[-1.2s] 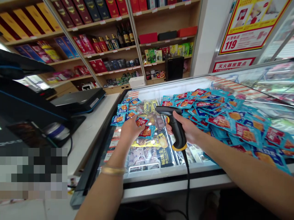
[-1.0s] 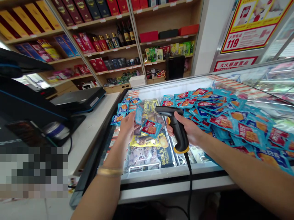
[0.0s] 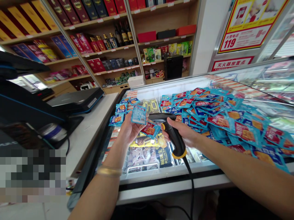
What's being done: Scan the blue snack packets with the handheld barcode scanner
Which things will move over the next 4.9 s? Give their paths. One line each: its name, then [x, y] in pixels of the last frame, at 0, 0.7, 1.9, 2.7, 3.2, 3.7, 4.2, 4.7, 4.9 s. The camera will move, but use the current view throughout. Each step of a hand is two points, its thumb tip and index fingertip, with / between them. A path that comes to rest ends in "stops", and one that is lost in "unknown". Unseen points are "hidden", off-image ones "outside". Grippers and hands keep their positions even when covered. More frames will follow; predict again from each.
black and yellow barcode scanner: [174, 133] [230, 108] [178, 125] [177, 132] [177, 132] [201, 109] [250, 107] [221, 106] [182, 109]
blue snack packet with red label: [139, 115] [183, 97] hidden hidden hidden hidden hidden hidden hidden
blue snack packet with red label: [150, 130] [150, 130] [149, 129] [144, 120] [147, 123] [167, 101] [219, 94] hidden hidden
left hand: [133, 110]/[141, 112] [192, 94]/[189, 96] [152, 138]/[154, 122] [139, 111]/[147, 112] [145, 114]/[151, 116] [163, 99]/[162, 99] [210, 101]/[203, 97] [158, 102]/[156, 99] [131, 105]/[129, 99]
right hand: [166, 118]/[166, 132] [229, 89]/[218, 101] [175, 109]/[170, 121] [171, 117]/[166, 129] [171, 117]/[167, 129] [200, 88]/[191, 103] [254, 88]/[239, 100] [223, 85]/[211, 100] [179, 91]/[175, 105]

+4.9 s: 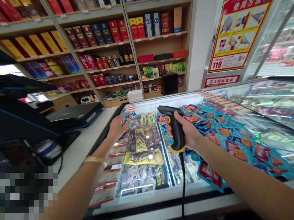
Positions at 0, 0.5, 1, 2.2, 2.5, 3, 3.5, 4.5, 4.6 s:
black and yellow barcode scanner: [176, 127] [158, 126] [158, 133] [175, 146] [175, 152] [176, 152] [177, 151] [217, 139] [219, 141]
blue snack packet with navy label: hidden hidden [129, 122] [138, 132] [139, 133] [146, 139] [147, 140] [180, 128] [179, 129]
left hand: [129, 120]/[128, 115] [131, 120]/[130, 115] [133, 126]/[134, 122] [144, 134]/[137, 125] [133, 128]/[141, 128] [143, 132]/[149, 137] [144, 132]/[149, 139] [184, 133]/[173, 119] [183, 134]/[172, 119]
right hand: [173, 111]/[170, 123] [154, 112]/[152, 123] [154, 118]/[152, 129] [170, 130]/[167, 142] [168, 136]/[165, 148] [171, 135]/[167, 147] [171, 135]/[166, 146] [216, 122]/[208, 135] [218, 123]/[210, 137]

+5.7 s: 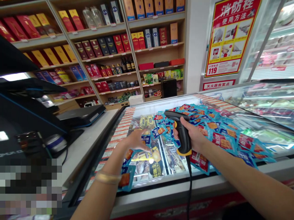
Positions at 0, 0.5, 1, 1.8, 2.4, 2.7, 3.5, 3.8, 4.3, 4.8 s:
black and yellow barcode scanner: [183, 131] [169, 130] [169, 134] [167, 144] [178, 126] [189, 125] [181, 129] [172, 131] [171, 138] [171, 139]
blue snack packet with navy label: [145, 139] [140, 136] [126, 126] [131, 127] [140, 121] [167, 120] hidden hidden hidden hidden
blue snack packet with navy label: hidden hidden hidden hidden hidden hidden hidden hidden [127, 146] [124, 130]
blue snack packet with navy label: hidden hidden hidden hidden hidden hidden [127, 151] [133, 141] [137, 134] [137, 134]
blue snack packet with navy label: [125, 178] [125, 178] [125, 178] [125, 178] [125, 178] [125, 178] [126, 180] [131, 158] [136, 149] [136, 149]
left hand: [149, 151]/[148, 130] [141, 141]/[138, 132] [125, 125]/[128, 124] [128, 119]/[140, 121] [146, 120]/[146, 119] [171, 125]/[163, 116] [129, 180]/[125, 149] [137, 158]/[131, 139] [129, 158]/[126, 140] [121, 124]/[129, 125]
right hand: [179, 116]/[176, 128] [166, 116]/[164, 127] [166, 120]/[164, 130] [160, 129]/[158, 140] [174, 112]/[171, 123] [186, 110]/[181, 120] [176, 115]/[173, 125] [167, 117]/[165, 127] [166, 125]/[165, 136] [166, 125]/[164, 137]

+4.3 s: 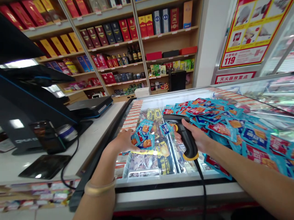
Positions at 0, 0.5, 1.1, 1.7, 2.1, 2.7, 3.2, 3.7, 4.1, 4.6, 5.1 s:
black and yellow barcode scanner: [186, 135] [187, 136] [188, 140] [190, 132] [221, 116] [223, 119] [196, 118] [190, 128] [190, 129] [189, 134] [191, 126]
blue snack packet with navy label: [136, 139] [133, 123] [150, 128] [154, 124] [178, 115] [178, 122] hidden hidden hidden hidden hidden
blue snack packet with navy label: [146, 128] [146, 128] [146, 128] [146, 128] [146, 128] [146, 128] [147, 125] [145, 125] [141, 119] [155, 124] [157, 122]
left hand: [138, 151]/[134, 132] [131, 117]/[138, 118] [149, 125]/[154, 128] [159, 126]/[158, 121] [185, 121]/[176, 110] [185, 126]/[178, 113] [152, 128]/[141, 119] [144, 131]/[139, 119] [136, 108]/[139, 109] [150, 114]/[160, 118] [155, 112]/[162, 117]
right hand: [181, 120]/[178, 132] [182, 120]/[178, 133] [181, 123]/[174, 134] [186, 114]/[180, 127] [220, 98]/[211, 110] [222, 101]/[212, 111] [194, 101]/[188, 114] [186, 111]/[181, 123] [187, 113]/[181, 124] [183, 117]/[177, 128] [188, 108]/[183, 121]

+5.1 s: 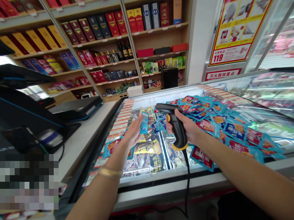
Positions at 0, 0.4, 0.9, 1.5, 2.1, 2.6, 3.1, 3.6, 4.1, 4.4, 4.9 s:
black and yellow barcode scanner: [177, 125] [214, 101] [220, 106] [175, 127] [175, 132] [174, 133] [209, 105] [226, 107] [188, 117] [173, 129] [174, 132]
blue snack packet with navy label: [144, 123] [181, 105] [184, 106] hidden hidden hidden hidden hidden hidden hidden hidden
blue snack packet: hidden [138, 123] [138, 123] [134, 127] [140, 121] [143, 122] [173, 106] [194, 104] hidden hidden hidden
blue snack packet with red label: hidden [130, 132] [130, 132] [130, 132] [130, 132] [130, 132] [130, 132] [130, 132] [138, 123] [136, 126] [142, 120]
left hand: [143, 112]/[151, 116] [187, 107]/[182, 98] [186, 109]/[181, 100] [136, 133]/[130, 125] [135, 115]/[143, 118] [140, 117]/[147, 121] [179, 106]/[176, 103] [196, 106]/[191, 100] [142, 125]/[136, 117] [140, 128]/[135, 124] [138, 116]/[147, 119]
right hand: [174, 108]/[170, 120] [220, 80]/[205, 95] [224, 88]/[210, 100] [169, 111]/[167, 124] [169, 117]/[164, 128] [168, 117]/[164, 129] [211, 85]/[201, 99] [230, 89]/[217, 101] [187, 98]/[180, 112] [168, 113]/[164, 124] [169, 116]/[164, 127]

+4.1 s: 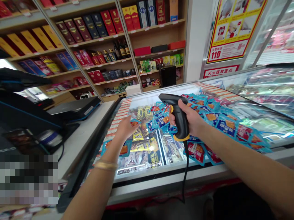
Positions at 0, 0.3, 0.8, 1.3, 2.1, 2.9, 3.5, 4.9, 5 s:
black and yellow barcode scanner: [180, 116] [166, 127] [167, 130] [166, 131] [214, 106] [179, 117] [164, 134] [165, 135] [165, 137]
blue snack packet with red label: [134, 123] [133, 125] [136, 120] [137, 120] [177, 98] hidden hidden hidden hidden
blue snack packet with red label: [107, 147] [107, 147] [107, 147] [107, 147] [107, 147] [107, 147] [125, 137] [136, 120] [136, 119]
left hand: [139, 124]/[133, 117] [136, 127]/[132, 123] [133, 115]/[143, 118] [136, 116]/[144, 120] [180, 99]/[178, 100] [127, 117]/[125, 114] [129, 142]/[127, 129] [131, 117]/[139, 118] [130, 116]/[138, 118]
right hand: [178, 97]/[172, 111] [161, 112]/[158, 123] [162, 115]/[158, 125] [161, 116]/[158, 126] [217, 88]/[205, 101] [176, 100]/[171, 114] [158, 119]/[156, 129] [159, 120]/[158, 132] [158, 121]/[158, 134]

